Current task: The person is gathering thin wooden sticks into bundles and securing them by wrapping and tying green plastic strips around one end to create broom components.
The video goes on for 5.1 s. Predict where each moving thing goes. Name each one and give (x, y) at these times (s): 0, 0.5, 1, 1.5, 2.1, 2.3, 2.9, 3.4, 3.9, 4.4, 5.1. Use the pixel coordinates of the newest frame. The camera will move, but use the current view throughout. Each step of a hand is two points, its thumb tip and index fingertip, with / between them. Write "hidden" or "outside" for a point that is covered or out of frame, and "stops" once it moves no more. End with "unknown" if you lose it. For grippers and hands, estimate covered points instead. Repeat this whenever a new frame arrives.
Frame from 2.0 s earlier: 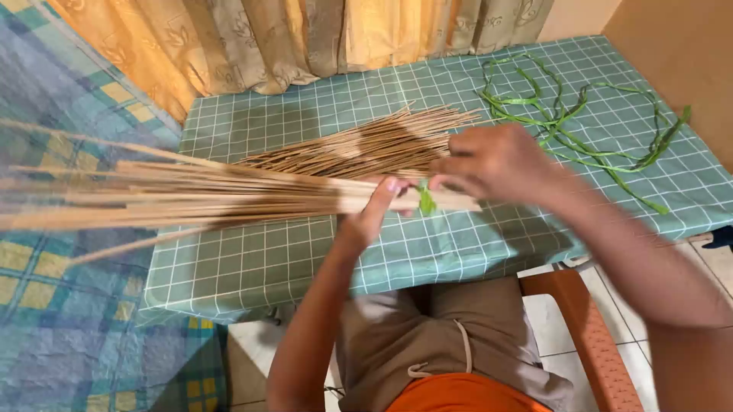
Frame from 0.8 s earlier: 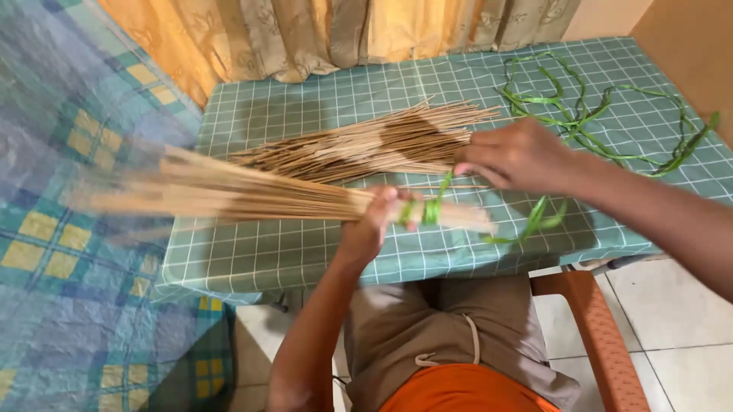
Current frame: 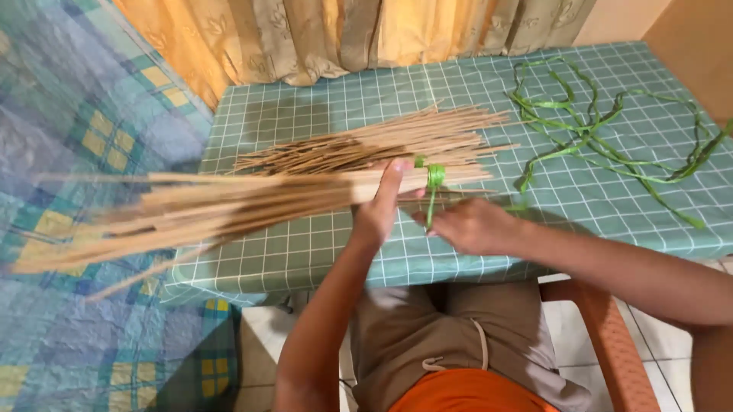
thick bundle of wooden sticks: (281, 197) (302, 192) (323, 169) (306, 183) (350, 170) (308, 177) (306, 177) (308, 198) (297, 177) (301, 185) (302, 196)
green plastic strip: (435, 176) (448, 207) (443, 206) (458, 200) (459, 237) (451, 211) (457, 229) (420, 192) (429, 210) (437, 207) (437, 209)
left hand: (394, 167)/(407, 162) (414, 186)/(428, 193) (403, 183)/(413, 180) (427, 185)/(441, 191) (427, 202)/(436, 205) (418, 186)/(427, 193) (425, 206)/(435, 208) (379, 176)/(388, 180) (398, 186)/(404, 193) (413, 197)/(421, 190) (418, 200)/(414, 188)
right hand: (437, 227)/(429, 220) (470, 178)/(455, 163) (502, 156)/(463, 151) (497, 170)/(481, 156) (500, 199)/(490, 190) (476, 249)/(465, 241) (481, 201)/(467, 204) (433, 204)/(427, 212) (473, 183)/(471, 180) (459, 173)/(464, 177) (452, 186)/(451, 178)

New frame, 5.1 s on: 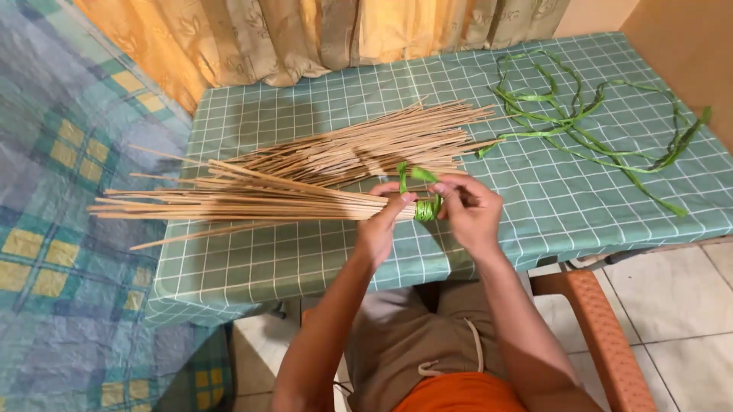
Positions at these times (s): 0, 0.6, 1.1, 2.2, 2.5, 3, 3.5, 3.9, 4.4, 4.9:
thick bundle of wooden sticks: (286, 200) (279, 190) (272, 183) (269, 205) (279, 199) (289, 181) (272, 151) (308, 129) (363, 121) (556, 101)
green plastic strip: (425, 208) (428, 213) (421, 218) (429, 210) (432, 208) (419, 218) (401, 227) (422, 233) (463, 203) (567, 183)
left hand: (406, 200)/(401, 187) (414, 201)/(418, 197) (409, 198)/(411, 201) (403, 195)/(411, 193) (391, 185)/(403, 198) (378, 183)/(386, 197) (378, 186)/(374, 199) (406, 197)/(409, 206) (415, 200)/(417, 184) (395, 196)/(396, 186)
right hand: (439, 185)/(438, 177) (428, 202)/(423, 188) (423, 213)/(419, 204) (437, 196)/(442, 174) (451, 198)/(454, 167) (459, 205)/(451, 189) (426, 215)/(411, 199) (400, 255)/(407, 176) (450, 219)/(451, 168) (544, 189)/(572, 146)

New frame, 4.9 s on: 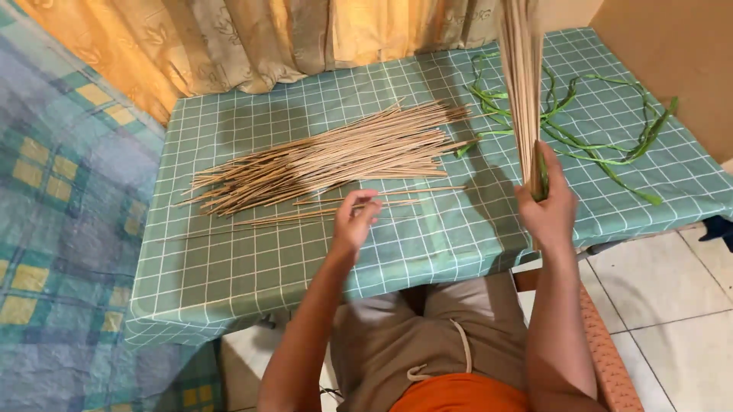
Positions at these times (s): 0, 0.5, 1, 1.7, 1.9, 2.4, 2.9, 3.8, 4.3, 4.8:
thick bundle of wooden sticks: (525, 103) (504, 142) (500, 150) stops
green plastic strip: (541, 183) (536, 198) (531, 213) stops
small bunch of thin wooden sticks: (321, 211) (321, 211) (321, 211) (308, 209) (307, 212) (339, 190) (295, 215) (285, 220) (286, 212) (288, 209)
left hand: (374, 204)/(374, 194) (360, 196)/(364, 193) (359, 196)/(363, 197) (348, 196)/(356, 195) (345, 196)/(354, 194) (361, 197)/(374, 197) (342, 188)/(364, 192) (330, 186)/(352, 193) (329, 182)/(343, 192) (340, 190)/(355, 203)
right hand: (520, 190)/(544, 146) (523, 205)/(527, 170) (481, 189)/(485, 175) (400, 203)/(391, 196) (400, 206)/(393, 197) (410, 191)/(396, 176) (408, 200)/(404, 179) (431, 206)/(421, 174) (414, 211)/(404, 204) (446, 211)/(435, 196)

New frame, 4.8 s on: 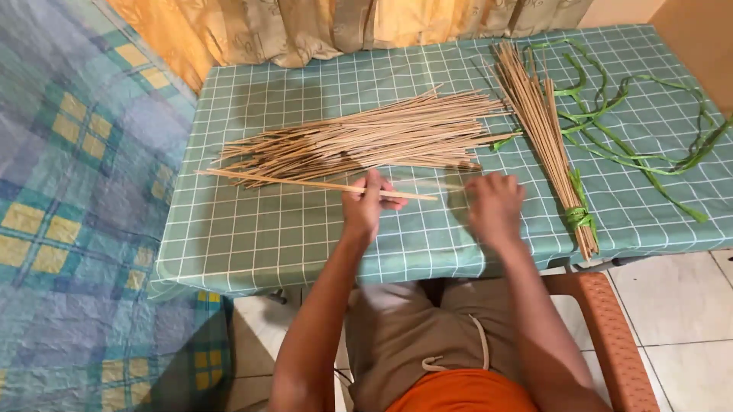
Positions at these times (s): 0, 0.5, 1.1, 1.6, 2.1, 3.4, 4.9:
small bunch of thin wooden sticks: (321, 185) (330, 186) (328, 192) (329, 197) (321, 201) (307, 214) (323, 192)
left hand: (373, 172)/(386, 187) (402, 181)/(414, 183) (382, 173)/(400, 186) (384, 175)/(403, 187) (378, 176)/(399, 190) (387, 192)/(397, 193) (376, 172)/(396, 187)
right hand: (478, 205)/(469, 188) (458, 202)/(446, 193) (466, 190)/(468, 171) (466, 189)/(477, 162) (458, 178)/(456, 165) (426, 197)/(401, 182) (452, 185)/(445, 185)

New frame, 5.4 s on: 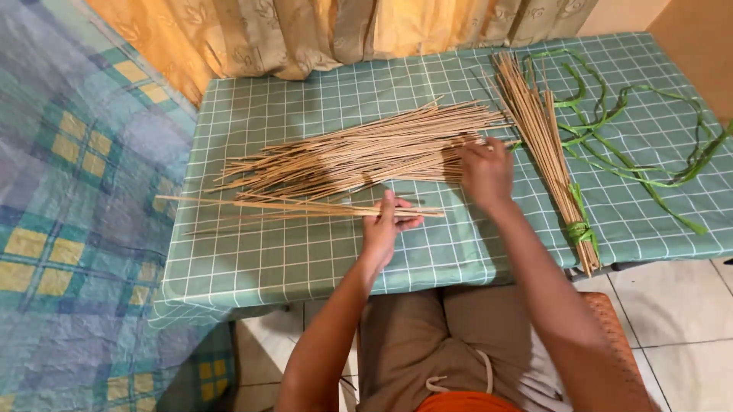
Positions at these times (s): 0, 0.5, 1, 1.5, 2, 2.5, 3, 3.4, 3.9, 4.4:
small bunch of thin wooden sticks: (321, 208) (308, 213) (312, 211) (310, 214) (317, 219) (313, 216) (312, 217) (303, 223) (292, 219) (304, 207)
left hand: (387, 193)/(406, 207) (380, 191)/(402, 197) (393, 193)/(409, 194) (370, 189)/(381, 187) (376, 193)/(396, 204) (365, 185)/(383, 194) (359, 186)/(383, 193) (353, 188)/(379, 190) (357, 187)/(383, 190) (371, 190)/(391, 201)
right hand: (465, 162)/(457, 149) (478, 165)/(467, 150) (434, 213)/(414, 196) (478, 197)/(495, 169) (445, 205)/(443, 193) (448, 169)/(444, 155) (442, 166)/(433, 161) (443, 170)/(437, 166) (457, 170)/(449, 161) (440, 209)/(428, 196)

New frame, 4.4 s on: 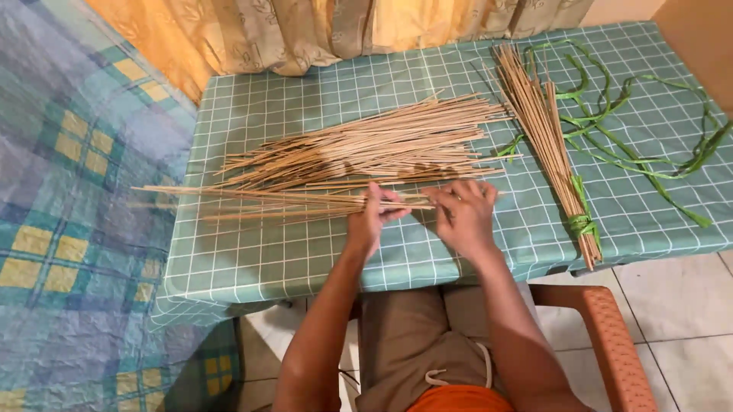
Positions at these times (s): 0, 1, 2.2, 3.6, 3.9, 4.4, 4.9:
small bunch of thin wooden sticks: (304, 204) (303, 219) (299, 211) (298, 213) (295, 211) (288, 216) (287, 219)
left hand: (371, 186)/(391, 198) (367, 185)/(392, 193) (367, 183)/(382, 187) (351, 180)/(372, 188) (355, 182)/(372, 191) (356, 181)/(374, 187) (361, 184)/(378, 188)
right hand: (439, 205)/(427, 192) (440, 200)/(443, 174) (452, 200)/(452, 187) (494, 190)/(548, 165) (433, 216)/(460, 167) (433, 211)/(480, 175) (420, 223)/(458, 181)

